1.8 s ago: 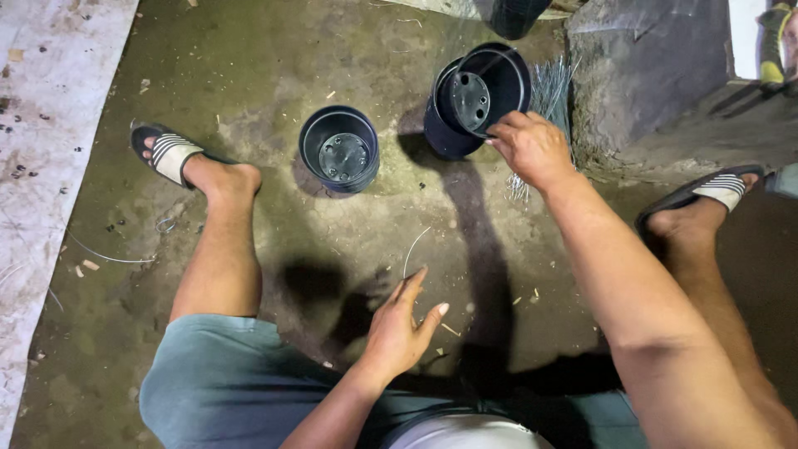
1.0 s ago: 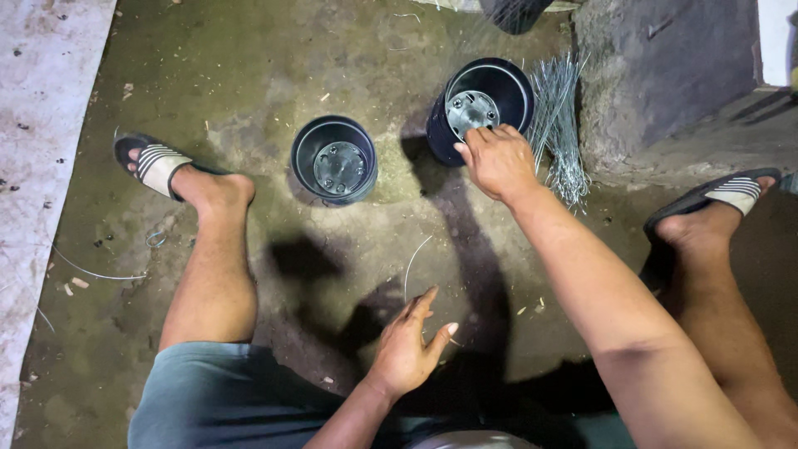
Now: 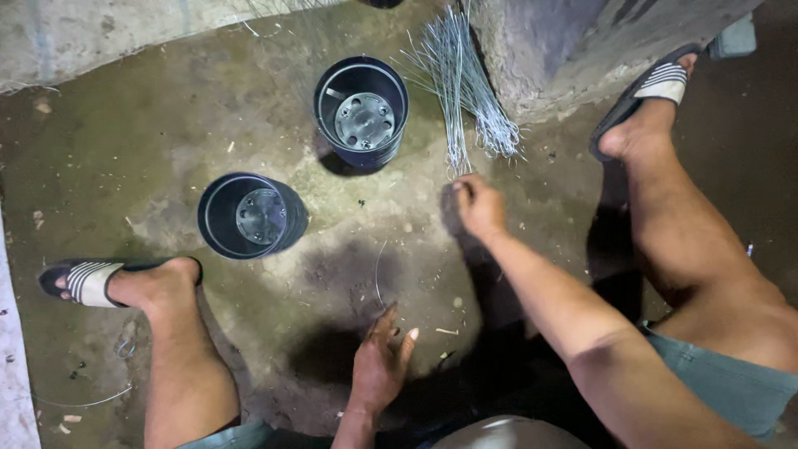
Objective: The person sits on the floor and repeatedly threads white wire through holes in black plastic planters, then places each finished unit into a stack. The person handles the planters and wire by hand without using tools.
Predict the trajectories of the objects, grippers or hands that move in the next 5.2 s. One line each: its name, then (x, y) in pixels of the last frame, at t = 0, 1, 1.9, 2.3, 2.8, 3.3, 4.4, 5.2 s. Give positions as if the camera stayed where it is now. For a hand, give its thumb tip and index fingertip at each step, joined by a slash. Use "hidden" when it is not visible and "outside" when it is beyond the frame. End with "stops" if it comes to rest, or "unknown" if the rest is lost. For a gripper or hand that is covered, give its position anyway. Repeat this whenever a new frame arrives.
white wire hanger: (459, 137) (534, 198) (392, 314) (363, 333) (362, 347) (362, 375) (438, 405) (442, 418)
left hand: (417, 333)/(393, 302) (426, 339)/(410, 312) (426, 367)/(432, 348) (378, 332)/(388, 320) (306, 309)/(316, 294) (314, 328)/(327, 311) (484, 391)/(484, 379) (492, 416)/(489, 399)
right hand: (460, 186)/(460, 182) (537, 201)/(543, 201) (457, 394)/(457, 390) (458, 417)/(464, 416) (468, 418)/(469, 411) (463, 402)/(463, 390) (492, 359)/(490, 357) (499, 375)/(495, 370)

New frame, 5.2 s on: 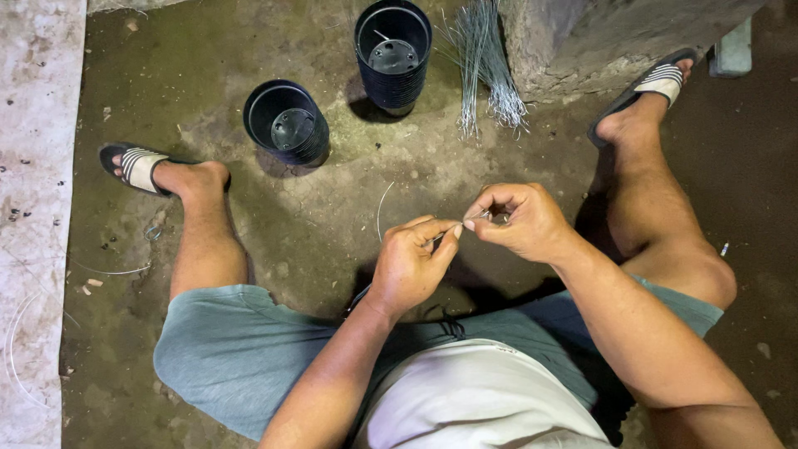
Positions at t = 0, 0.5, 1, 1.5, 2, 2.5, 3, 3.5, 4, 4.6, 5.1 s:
black plastic planter: (282, 118) (282, 118) (282, 118) (282, 118) (282, 118) (274, 113) (275, 115) (263, 101) (406, 195) (424, 229) (418, 240)
white wire hanger: (418, 246) (414, 248) (449, 215) (409, 192) (425, 117) (548, 151) (565, 122) (571, 116) (586, 89) (526, 137) (512, 145)
left hand: (457, 233)/(457, 225) (451, 236)/(453, 229) (446, 236)/(446, 220) (396, 219)/(399, 216) (418, 169)/(404, 136) (298, 139)/(286, 132) (294, 141)/(291, 137) (287, 123)/(283, 121) (372, 188)/(380, 181) (405, 229)/(409, 205) (397, 233)/(407, 207)
right hand: (470, 226)/(468, 223) (466, 234)/(471, 225) (493, 167)/(496, 160) (529, 180)/(527, 175) (476, 237)/(473, 237) (475, 218)/(471, 216) (479, 205)/(477, 204) (485, 206)/(483, 202) (461, 198)/(460, 190) (439, 222)/(441, 214) (433, 225)/(434, 217)

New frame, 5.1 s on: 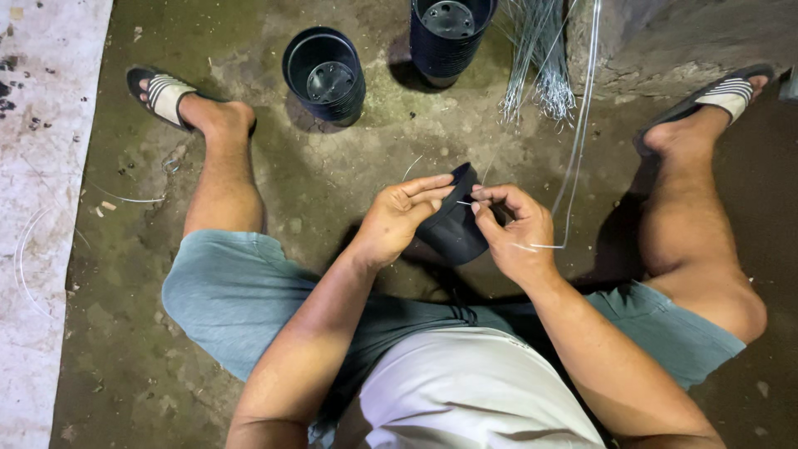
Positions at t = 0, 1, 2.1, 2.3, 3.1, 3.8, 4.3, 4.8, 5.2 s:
black plastic planter: (453, 217) (448, 221) (455, 233) (446, 227) (443, 233) (464, 245) (468, 264) (462, 246) (461, 249)
white wire hanger: (582, 131) (552, 142) (405, 163) (455, 139) (486, 170) (431, 165) (407, 183) (420, 199) (440, 218)
left hand: (437, 206)/(452, 180) (443, 218)/(451, 196) (454, 235)/(457, 223) (454, 239)/(456, 227) (463, 248)/(466, 236) (463, 245)/(459, 239) (469, 259)/(471, 257) (462, 267)/(466, 261) (462, 260)/(464, 257)
right hand: (478, 203)/(481, 195) (468, 213)/(468, 204) (474, 238)/(477, 230) (475, 243)/(477, 237) (474, 251)/(481, 248) (477, 252)/(476, 231) (478, 273)/(488, 261) (480, 274)/(487, 268) (477, 274)/(486, 262)

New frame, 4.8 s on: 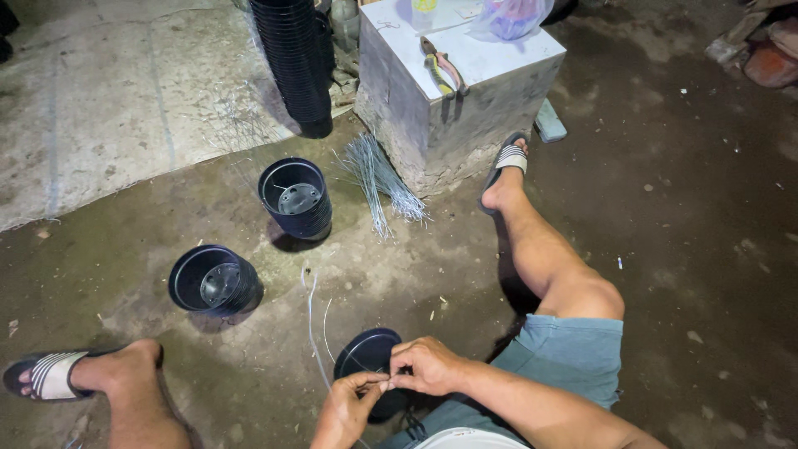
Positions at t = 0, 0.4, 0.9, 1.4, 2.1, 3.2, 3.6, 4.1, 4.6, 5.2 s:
black plastic planter: (372, 369) (374, 372) (381, 382) (378, 382) (389, 392) (349, 378) (346, 341) stops
white wire hanger: (315, 349) (342, 355) (330, 354) (309, 329) (344, 333) (321, 328) (343, 325) (348, 323) (333, 321) (328, 337)
left hand: (383, 387)/(385, 380) (382, 380)/(383, 376) (385, 380)/(376, 370) (382, 375)/(383, 380) (391, 378)/(389, 380) (322, 343)/(330, 330) (341, 334)/(346, 328) (349, 341)/(352, 334) (335, 344)/(339, 338) (313, 328)/(316, 315)
right hand: (393, 387)/(397, 377) (392, 388)/(395, 372) (388, 376)/(388, 371) (391, 383)/(393, 378) (393, 391)/(403, 378) (387, 372)/(387, 367) (377, 359)/(374, 355) (364, 395)/(369, 399) (390, 369)/(393, 374) (402, 388)/(399, 386)

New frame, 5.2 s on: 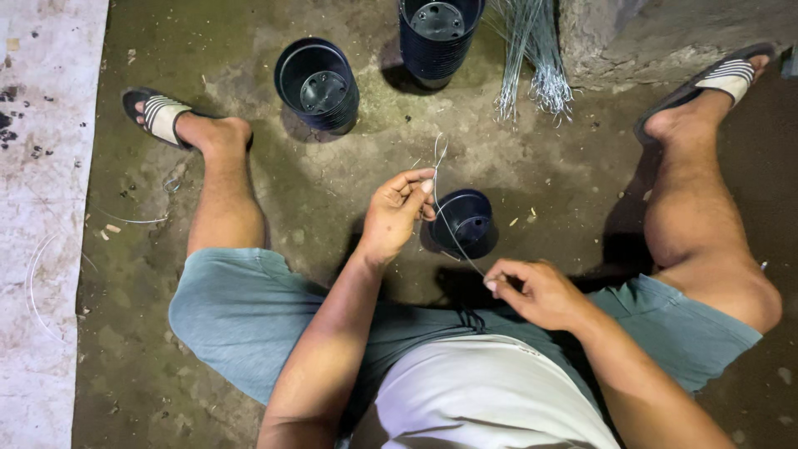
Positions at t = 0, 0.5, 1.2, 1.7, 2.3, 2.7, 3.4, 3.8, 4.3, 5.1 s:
black plastic planter: (460, 222) (460, 222) (460, 222) (484, 211) (505, 244) (501, 243) (500, 237) (490, 226) (533, 258) (523, 273)
white wire hanger: (439, 202) (446, 198) (499, 171) (507, 164) (513, 161) (507, 153) (495, 142) (474, 138) (516, 159) (507, 163)
left hand: (428, 186)/(434, 174) (428, 185)/(434, 174) (425, 195)/(435, 180) (444, 242)/(446, 237) (488, 259)/(487, 251) (469, 236)/(475, 231) (473, 242)/(479, 233) (478, 244)/(480, 236) (481, 250)/(485, 243) (480, 258)/(480, 254)
right hand: (493, 286)/(489, 282) (536, 272)/(533, 266) (545, 276)/(544, 273) (557, 256)/(557, 250) (546, 237)/(552, 227) (531, 242)/(531, 231) (505, 242)/(505, 232) (498, 242)/(499, 230) (501, 253)/(498, 243) (498, 267)/(504, 259)

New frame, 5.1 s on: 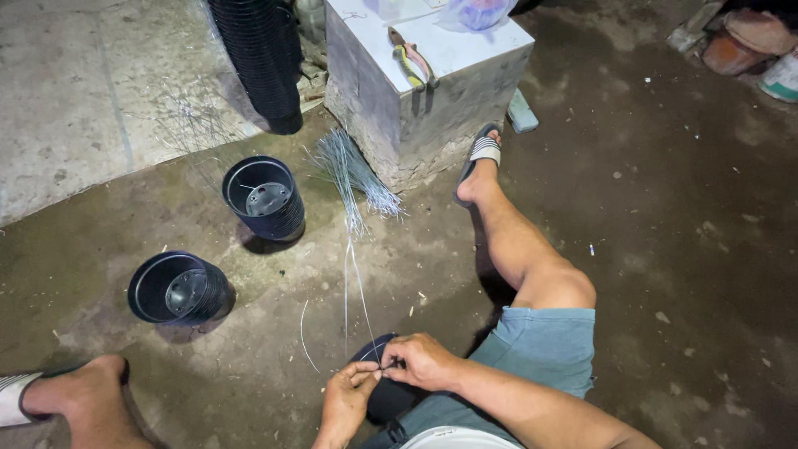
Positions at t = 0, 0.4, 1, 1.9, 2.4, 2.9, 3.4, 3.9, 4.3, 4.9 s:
black plastic planter: (388, 378) (389, 387) (387, 387) (383, 392) (380, 394) (380, 389) (364, 368) (363, 339) (363, 332) (356, 333)
white wire hanger: (353, 284) (376, 283) (377, 285) (345, 294) (360, 291) (348, 287) (349, 289) (296, 302) (300, 301) (332, 298)
left hand: (377, 374)/(377, 369) (385, 375)/(382, 367) (387, 371)/(389, 368) (378, 365)/(377, 367) (384, 370)/(384, 370) (374, 367)/(374, 367) (366, 364)/(357, 359) (304, 300)/(289, 296) (299, 298)/(294, 292) (334, 300)/(333, 294)
right hand: (387, 376)/(388, 365) (392, 379)/(389, 364) (391, 381)/(395, 374) (387, 392)/(396, 384) (383, 385)/(394, 376) (389, 398)/(384, 390) (385, 380)/(386, 376) (382, 367)/(380, 364) (376, 364)/(376, 361) (364, 374)/(361, 364)

